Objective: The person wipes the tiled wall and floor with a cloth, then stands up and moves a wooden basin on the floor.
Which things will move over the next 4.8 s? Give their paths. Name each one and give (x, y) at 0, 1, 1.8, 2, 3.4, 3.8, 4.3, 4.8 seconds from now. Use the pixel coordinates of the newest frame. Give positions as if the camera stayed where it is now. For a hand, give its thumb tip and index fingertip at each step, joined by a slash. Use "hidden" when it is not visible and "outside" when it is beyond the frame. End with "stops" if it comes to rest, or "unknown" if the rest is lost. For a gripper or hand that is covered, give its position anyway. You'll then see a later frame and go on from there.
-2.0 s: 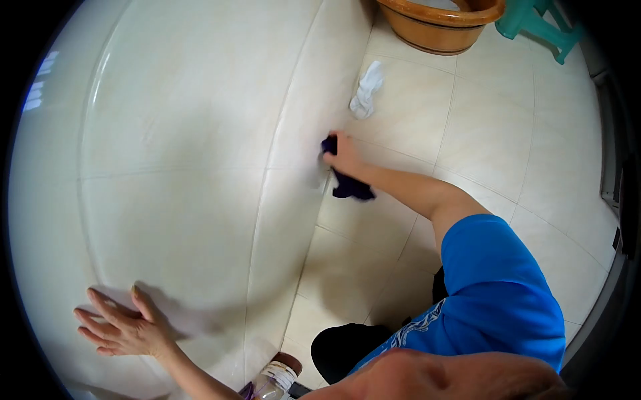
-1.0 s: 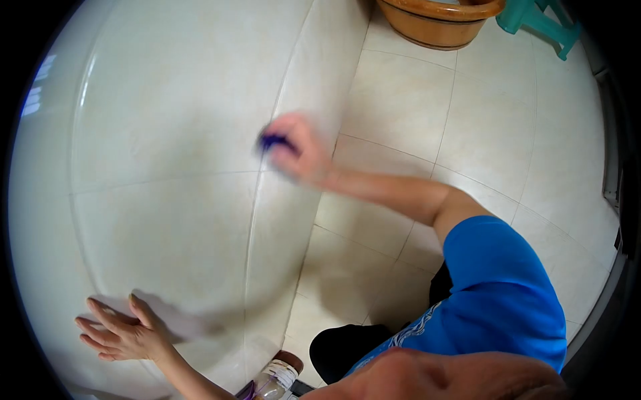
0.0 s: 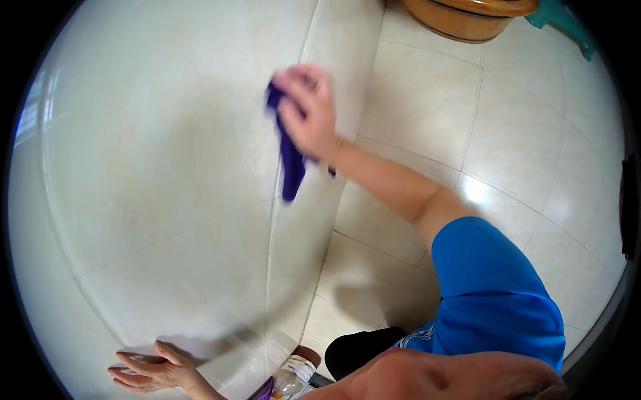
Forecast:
dark purple cloth: (287, 140) (356, 129) (327, 158) (349, 138) (352, 36) (351, 144) (349, 123) (286, 187)
right hand: (286, 99)/(284, 73) (355, 121)/(360, 104) (326, 155)/(332, 131) (355, 118)/(352, 107) (346, 48)/(352, 25) (340, 148)/(353, 128) (343, 123)/(351, 102) (269, 195)/(261, 162)

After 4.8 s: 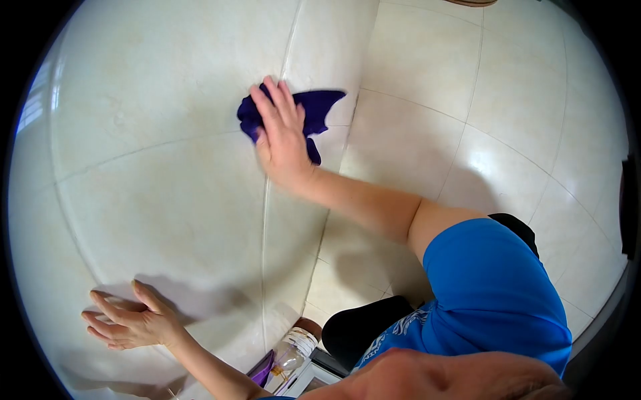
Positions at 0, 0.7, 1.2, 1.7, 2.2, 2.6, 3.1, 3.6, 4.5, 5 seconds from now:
dark purple cloth: (284, 115) (252, 109) (296, 101) (293, 85) (295, 131) (302, 140) (272, 255) (284, 268) (268, 289) (299, 363)
right hand: (267, 126)/(260, 88) (232, 123)/(212, 88) (286, 93)/(288, 61) (272, 83)/(268, 52) (282, 133)/(280, 104) (288, 129)/(288, 102) (272, 258)/(249, 260) (264, 260)/(249, 251) (223, 309)/(187, 268) unknown

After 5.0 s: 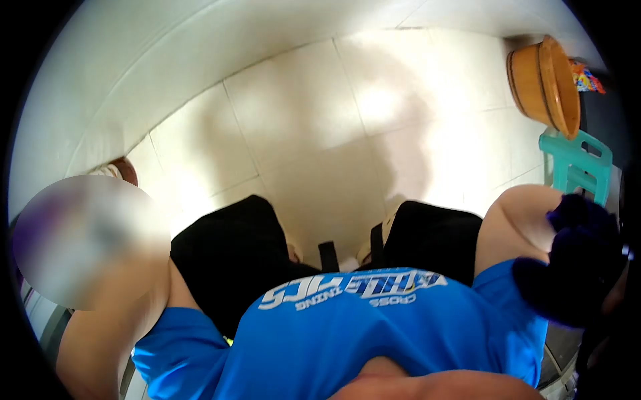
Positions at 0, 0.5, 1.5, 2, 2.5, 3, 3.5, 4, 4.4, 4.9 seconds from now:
dark purple cloth: (563, 102) (590, 254) outside outside (426, 15) (354, 35) (427, 43) (439, 38) (480, 63) (417, 43)

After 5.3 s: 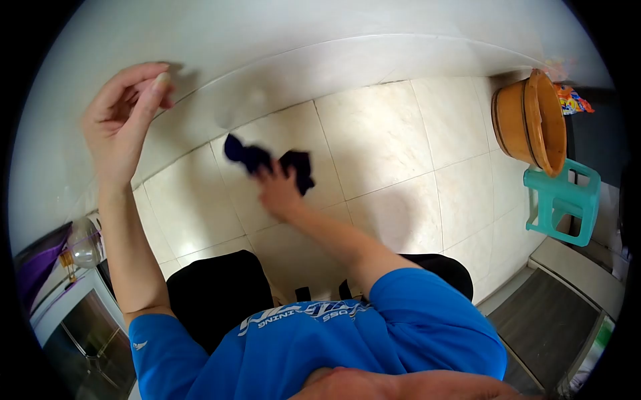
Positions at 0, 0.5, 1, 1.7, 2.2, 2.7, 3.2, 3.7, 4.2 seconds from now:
dark purple cloth: (271, 164) (369, 118) (234, 230) (247, 212) (172, 176) (311, 187) (414, 145) (387, 96) (378, 106)
left hand: (159, 84)/(164, 68) (182, 207)/(183, 199) (232, 232)/(229, 211) (241, 226)/(242, 210) (187, 184)/(177, 174) (217, 187)/(219, 172) (198, 90)/(222, 65) outside outside
right hand: (265, 195)/(261, 175) (345, 134)/(351, 118) (236, 223)/(227, 208) (282, 194)/(283, 187) (300, 189)/(299, 183) (274, 203)/(273, 186) (365, 148)/(366, 146) (379, 108)/(379, 98) (368, 120)/(365, 108)

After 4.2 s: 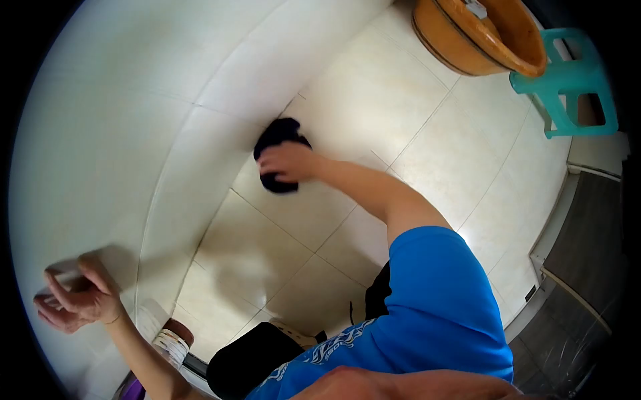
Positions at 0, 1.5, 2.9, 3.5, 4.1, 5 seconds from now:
dark purple cloth: (279, 152) (308, 82) (284, 138) (346, 76) (453, 104) (436, 160)
right hand: (280, 174)/(268, 166) (278, 84)/(305, 65) (275, 132)/(286, 105) (323, 90)/(329, 69) (439, 98)/(449, 88) (411, 175)/(425, 155)

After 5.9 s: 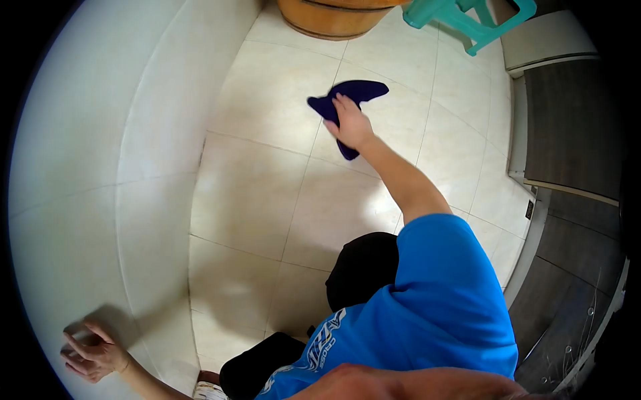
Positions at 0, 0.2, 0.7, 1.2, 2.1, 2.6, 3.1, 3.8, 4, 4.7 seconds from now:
dark purple cloth: (346, 106) (348, 153) (295, 186) (303, 123) (239, 122) (196, 194) (192, 22) (163, 220) (189, 296) (266, 330)
left hand: (73, 319)/(61, 333) (78, 319)/(64, 329) (77, 315)/(63, 326) (79, 314)/(65, 329) (81, 315)/(63, 326) (80, 319)/(62, 329) (82, 320)/(63, 331) (83, 321)/(64, 327) (84, 326)/(66, 328) (139, 253)/(117, 237)
right hand: (330, 125)/(337, 102) (335, 177)/(339, 147) (300, 229)/(288, 203) (287, 139)/(287, 116) (232, 139)/(231, 115) (175, 198)/(186, 182) (163, 39)/(182, 17) (156, 175)/(150, 192) (172, 270)/(162, 290) (250, 316)/(248, 316)

